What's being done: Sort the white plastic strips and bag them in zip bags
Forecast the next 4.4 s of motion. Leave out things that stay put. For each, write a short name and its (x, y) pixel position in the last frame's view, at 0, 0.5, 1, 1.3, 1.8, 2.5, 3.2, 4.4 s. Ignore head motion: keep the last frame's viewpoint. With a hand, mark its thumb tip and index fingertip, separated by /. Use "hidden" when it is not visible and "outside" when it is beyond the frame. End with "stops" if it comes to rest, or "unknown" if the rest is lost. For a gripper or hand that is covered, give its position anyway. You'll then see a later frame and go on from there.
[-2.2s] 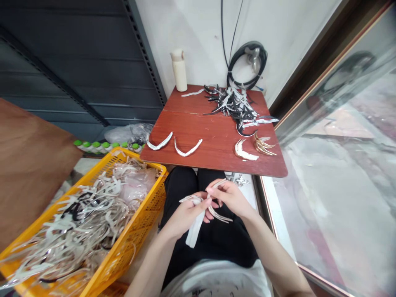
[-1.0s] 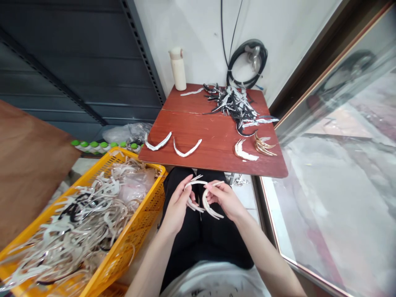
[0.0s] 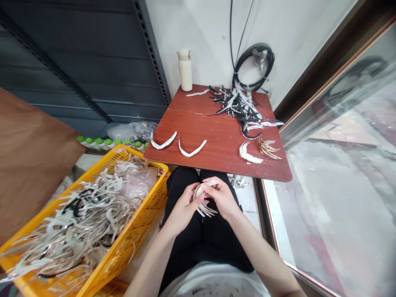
bundle of curved white strips: (202, 199) (202, 193) (204, 189) (207, 187) (207, 189) (216, 183) (187, 203) (177, 193)
left hand: (204, 194)/(203, 184) (203, 193)/(199, 179) (209, 199)/(208, 198) (211, 200)/(214, 202) (209, 200)/(212, 196) (208, 202)/(208, 199) (170, 206)/(177, 210) (142, 181)/(137, 179)
right hand: (203, 186)/(204, 182) (204, 184)/(203, 180) (202, 186)/(201, 181) (203, 184)/(203, 181) (211, 171)/(210, 185) (207, 176)/(212, 180) (173, 202)/(176, 197) (173, 185)/(178, 191)

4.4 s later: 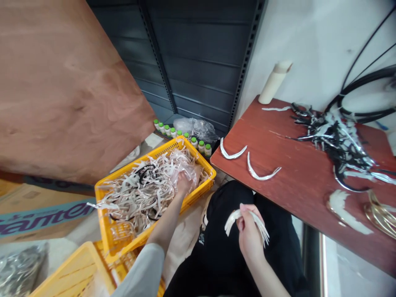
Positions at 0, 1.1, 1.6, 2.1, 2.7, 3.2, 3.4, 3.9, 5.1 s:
bundle of curved white strips: (243, 215) (247, 234) (258, 248) (267, 253) (255, 243) (253, 238) stops
clear zip bag: hidden (217, 202) (234, 214) (236, 209) (231, 209) (231, 207) (230, 207) (230, 207) (233, 206)
left hand: (192, 175)/(187, 171) (194, 195)/(197, 191) (223, 215)/(213, 201) (246, 233)/(245, 228) (241, 232)/(241, 225) (240, 231)/(239, 227) (239, 231)/(238, 227) (237, 227)/(239, 228) (229, 227)/(231, 226)
right hand: (242, 206)/(243, 213) (239, 223)/(242, 227) (251, 236)/(253, 238) (259, 242)/(261, 245) (250, 233)/(247, 228) (246, 229)/(243, 227) (245, 229)/(243, 228) (245, 228)/(242, 225) (249, 224)/(250, 230)

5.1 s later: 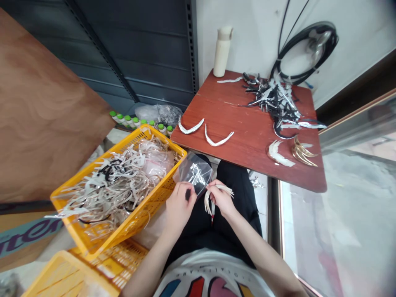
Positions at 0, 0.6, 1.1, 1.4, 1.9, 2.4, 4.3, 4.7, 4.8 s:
bundle of curved white strips: (214, 192) (221, 187) (222, 178) (222, 182) (221, 188) (221, 173) (180, 179) (184, 184) (184, 184)
clear zip bag: (194, 174) (194, 175) (194, 177) (192, 176) (197, 171) (195, 169) (195, 187) (202, 196) (206, 196)
left hand: (191, 191)/(193, 190) (199, 193)/(201, 193) (201, 193)/(202, 193) (198, 193)/(199, 193) (202, 189)/(202, 188) (210, 185)/(214, 181) (211, 196)/(216, 199) (210, 195)/(213, 193) (200, 186)/(201, 182)
right hand: (209, 185)/(211, 190) (214, 180)/(214, 179) (224, 170)/(223, 176) (221, 177)/(223, 180) (211, 178)/(212, 178) (213, 175)/(210, 168) (200, 178)/(196, 165) (203, 200)/(193, 187) (204, 198)/(195, 183)

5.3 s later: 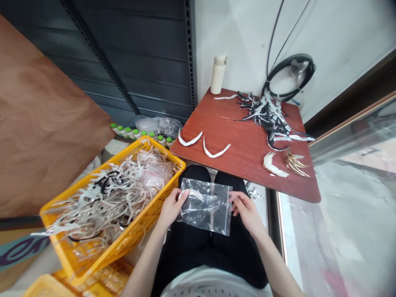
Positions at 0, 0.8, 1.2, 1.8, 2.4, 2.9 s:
bundle of curved white strips: (183, 198) (183, 200) (165, 198) (170, 200) (179, 197) (177, 197)
clear zip bag: (205, 206) (194, 213) (171, 191) (161, 189) (167, 188) (167, 190)
right hand: (232, 195)/(227, 192) (204, 188)/(205, 194) (152, 178)/(157, 174) (145, 177)/(150, 176) (168, 173)/(168, 172) (160, 181)/(162, 181)

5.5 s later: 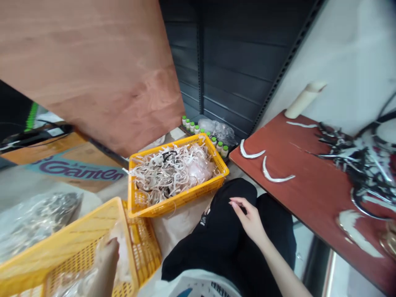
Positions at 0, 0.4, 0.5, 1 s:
right hand: (234, 204)/(230, 200) (235, 204)/(231, 200) (234, 203)/(230, 198) (194, 165)/(196, 160)

